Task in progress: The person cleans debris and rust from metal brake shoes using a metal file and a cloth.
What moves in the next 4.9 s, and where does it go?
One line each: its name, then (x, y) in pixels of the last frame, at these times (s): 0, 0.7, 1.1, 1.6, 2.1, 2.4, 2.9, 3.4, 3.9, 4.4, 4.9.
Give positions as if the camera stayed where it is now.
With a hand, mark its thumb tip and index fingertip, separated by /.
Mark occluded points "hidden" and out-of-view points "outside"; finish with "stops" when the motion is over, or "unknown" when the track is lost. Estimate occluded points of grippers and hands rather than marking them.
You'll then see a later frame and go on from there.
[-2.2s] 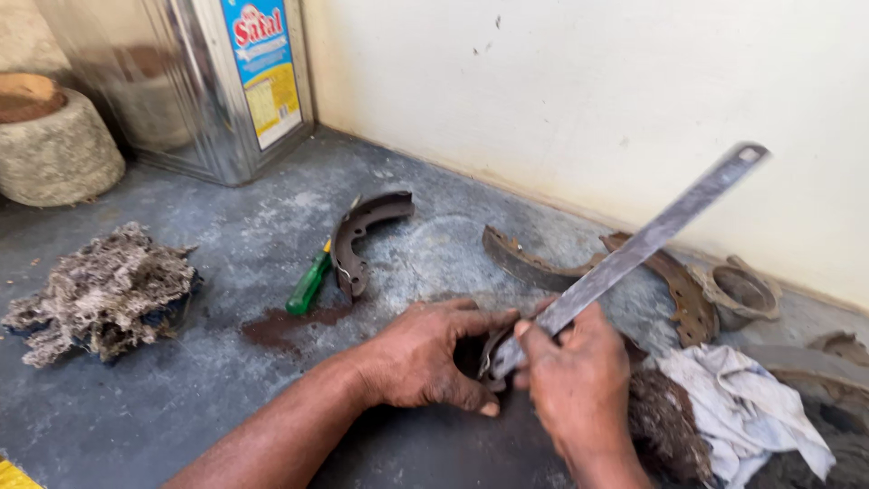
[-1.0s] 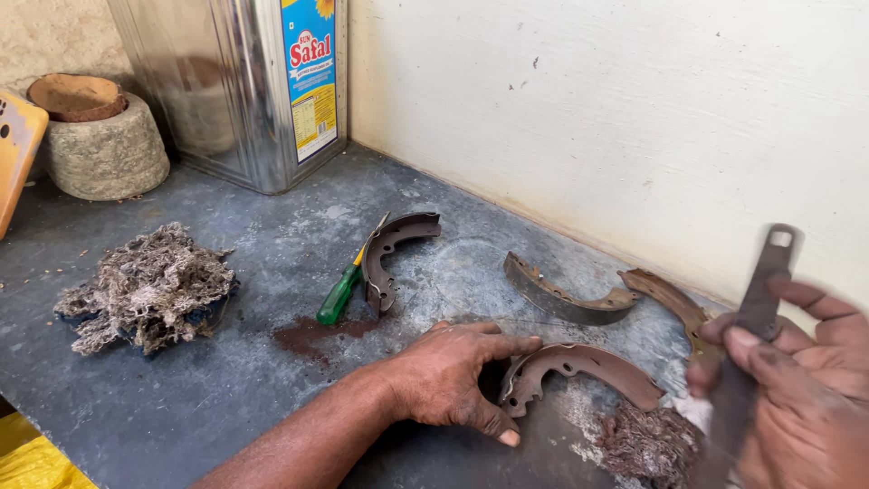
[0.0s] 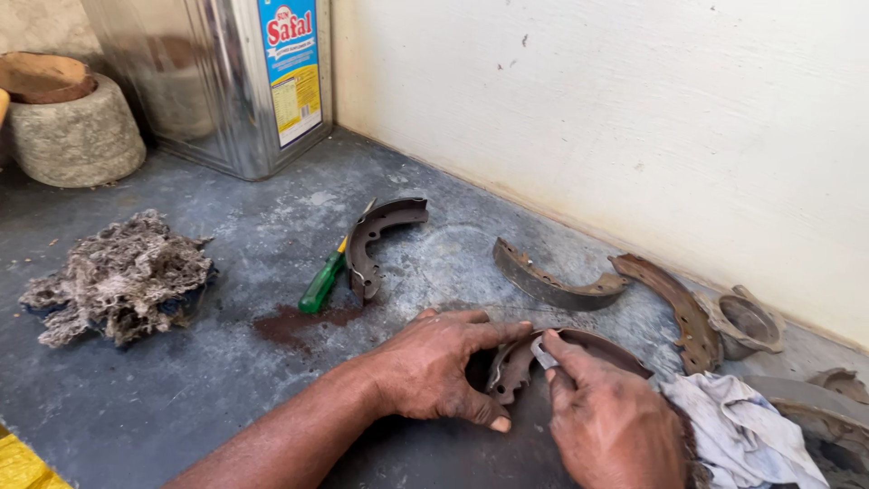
flat metal file blade: (547, 356) (539, 370) (522, 386) (523, 379) (526, 369) (519, 379) (521, 392) (525, 396) (547, 396) (512, 402) (511, 398)
left hand: (498, 439)/(524, 324) (499, 442)/(524, 328) (496, 436)/(522, 323) (499, 443)/(525, 328) (499, 442)/(524, 328) (499, 443)/(526, 326) (490, 435)/(523, 319) (489, 434)/(520, 319) (483, 425)/(529, 314) stops
right hand: (555, 378)/(552, 337) (545, 389)/(544, 350) (526, 399)/(519, 354) (534, 399)/(531, 362) (529, 385)/(537, 353) (523, 395)/(529, 360) (532, 417)/(532, 378) (547, 430)/(542, 390) (550, 421)/(546, 386) (520, 422)/(518, 381) (529, 429)/(526, 399)

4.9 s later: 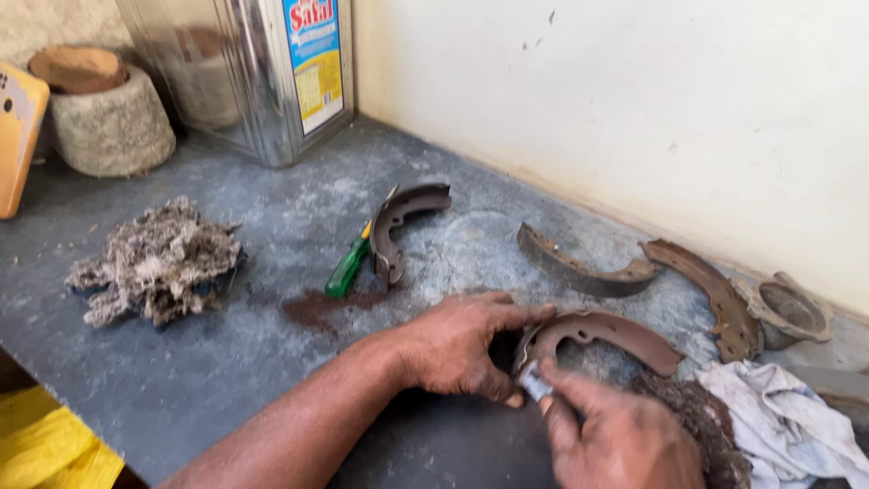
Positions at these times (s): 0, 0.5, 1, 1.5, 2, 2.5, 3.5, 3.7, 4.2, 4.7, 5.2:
flat metal file blade: (536, 384) (539, 380) (545, 369) (587, 391) (597, 378) (564, 443) (544, 398) (545, 414) (548, 388) (552, 363) (554, 363)
rusty curved brake shoe: (592, 326) (593, 326) (591, 328) (597, 333) (551, 349) (545, 371) (545, 367) (537, 373) stops
left hand: (509, 409)/(551, 302) (510, 409)/(549, 304) (511, 414)/(553, 307) (528, 406)/(538, 321) (550, 392)/(529, 311) (542, 344)/(550, 325) (540, 342)/(547, 325) stops
right hand: (555, 415)/(552, 385) (548, 397)/(549, 362) (559, 390)/(560, 361) (577, 415)/(584, 366) (600, 410)/(611, 361) (581, 475)/(573, 427) (572, 440)/(566, 404) (563, 443)/(561, 415) (568, 406)/(559, 374) (569, 390)/(564, 358) (569, 387)/(567, 352)

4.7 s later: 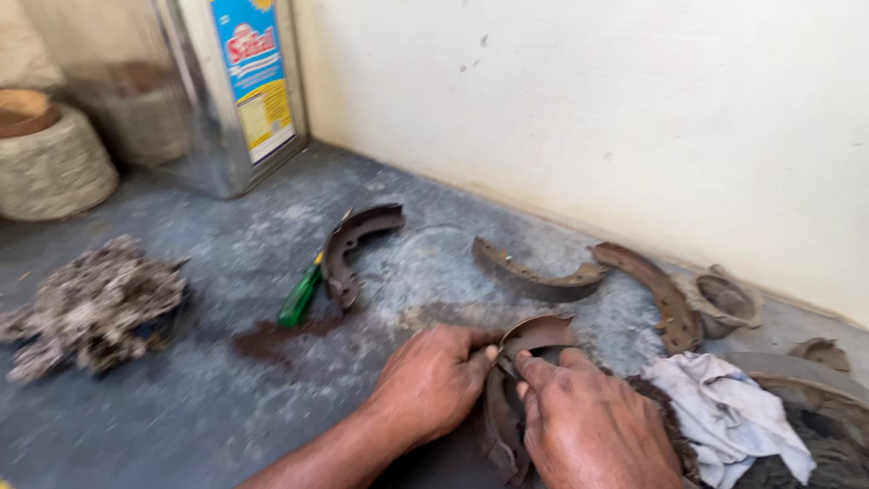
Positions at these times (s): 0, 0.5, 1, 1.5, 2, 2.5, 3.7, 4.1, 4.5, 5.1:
flat metal file blade: (511, 369) (513, 369) (503, 405) (514, 388) (518, 353) (530, 351) (545, 372) (550, 371) (549, 367) (558, 384)
rusty curved brake shoe: (500, 383) (500, 383) (491, 411) (499, 406) (495, 405) (496, 403) (505, 400) (504, 403) (501, 409) (500, 414)
left hand: (492, 351)/(500, 336) (492, 349)/(498, 335) (500, 365)/(483, 350) (494, 358)/(504, 331) (493, 360)/(501, 337) (493, 363)/(504, 332) (500, 386)/(512, 340) (499, 389)/(514, 344) (499, 392)/(512, 344) (500, 390)/(509, 350)
right hand: (528, 395)/(523, 363) (527, 391)/(524, 357) (523, 436)/(521, 397) (538, 414)/(528, 387) (542, 385)/(535, 353) (552, 379)/(549, 345) (566, 394)/(554, 369) (569, 394)/(564, 368) (565, 387)/(557, 352) (562, 394)/(560, 362)

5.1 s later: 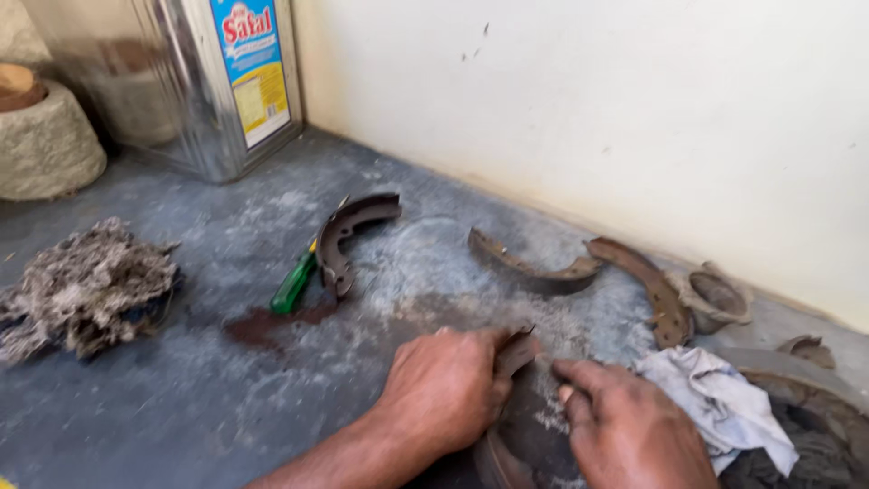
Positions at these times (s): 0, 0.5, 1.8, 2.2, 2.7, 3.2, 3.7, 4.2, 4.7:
flat metal file blade: (554, 376) (544, 356) (559, 377) (567, 381) (573, 382) (572, 382) (561, 378) (552, 380) (579, 353)
rusty curved brake shoe: (497, 405) (499, 403) (468, 376) (456, 380) (456, 380) (465, 375) (467, 373) (469, 359) (508, 390)
left hand: (496, 381)/(506, 342) (499, 385)/(514, 337) (457, 357)/(467, 327) (413, 351)/(427, 314) (381, 376)/(423, 334) (410, 463)/(428, 390) (436, 361)/(428, 287) (474, 314)/(470, 311) (530, 411)/(520, 410)
right hand: (558, 386)/(556, 355) (565, 378)/(563, 354) (552, 389)/(557, 358) (558, 398)/(568, 368) (556, 394)/(571, 365) (550, 391)/(568, 363) (551, 394)/(567, 364) (552, 399)/(562, 368) (580, 384)/(574, 336)

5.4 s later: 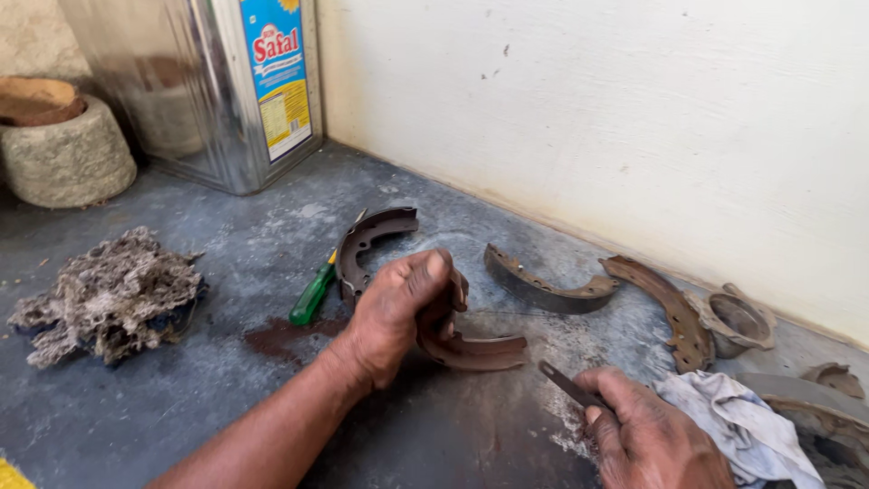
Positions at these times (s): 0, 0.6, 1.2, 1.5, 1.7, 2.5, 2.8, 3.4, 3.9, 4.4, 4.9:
flat metal file blade: (573, 388) (534, 393) (528, 393) (529, 390) (524, 387) (525, 406) (525, 409) (512, 410) (554, 404) (516, 441) (517, 424)
rusty curved brake shoe: (451, 348) (421, 344) (439, 337) (435, 336) (436, 334) (438, 343) stops
left hand: (438, 253)/(451, 303) (364, 207)/(420, 270) (372, 232)/(439, 257) (372, 223)/(436, 255) (373, 223)/(439, 254) (377, 224)/(443, 256) (375, 228)/(432, 258) (377, 227)/(434, 260) (380, 223)/(438, 258) stops
right hand: (593, 416)/(586, 396) (561, 408)/(553, 399) (555, 420)/(549, 398) (547, 415)/(538, 379) (561, 420)/(550, 410) (553, 435)/(547, 414) (549, 438)/(537, 407) (540, 443)/(527, 413) (562, 427)/(556, 398) (535, 454)/(552, 414) (543, 443)/(527, 417)

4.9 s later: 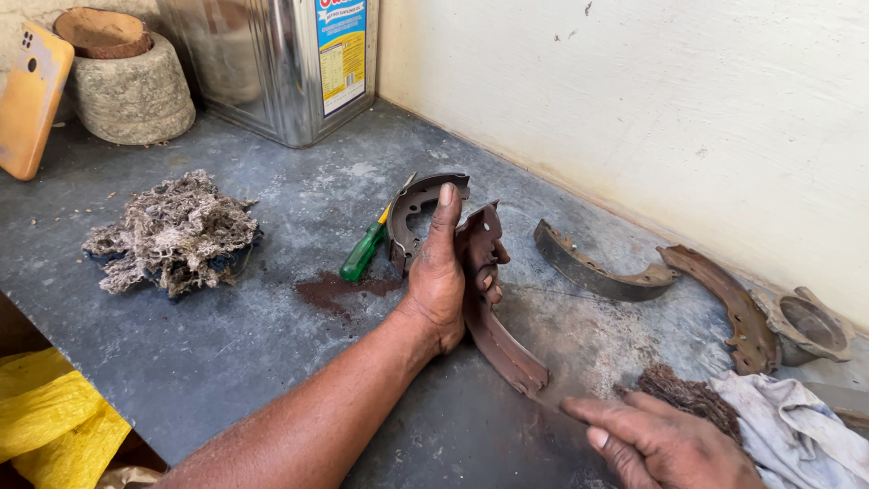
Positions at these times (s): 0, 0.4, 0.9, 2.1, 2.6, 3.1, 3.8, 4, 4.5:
flat metal file blade: (557, 410) (546, 405) (548, 404) (549, 412) (545, 407) (532, 402) (561, 393) (559, 401) (538, 387)
right hand: (584, 432)/(567, 405) (584, 440)/(568, 406) (572, 429)/(557, 402) (569, 439)/(557, 404) (571, 436)/(558, 404) (563, 433)/(552, 396) (581, 425)/(572, 379) (581, 433)/(575, 397) (567, 418)/(563, 404)

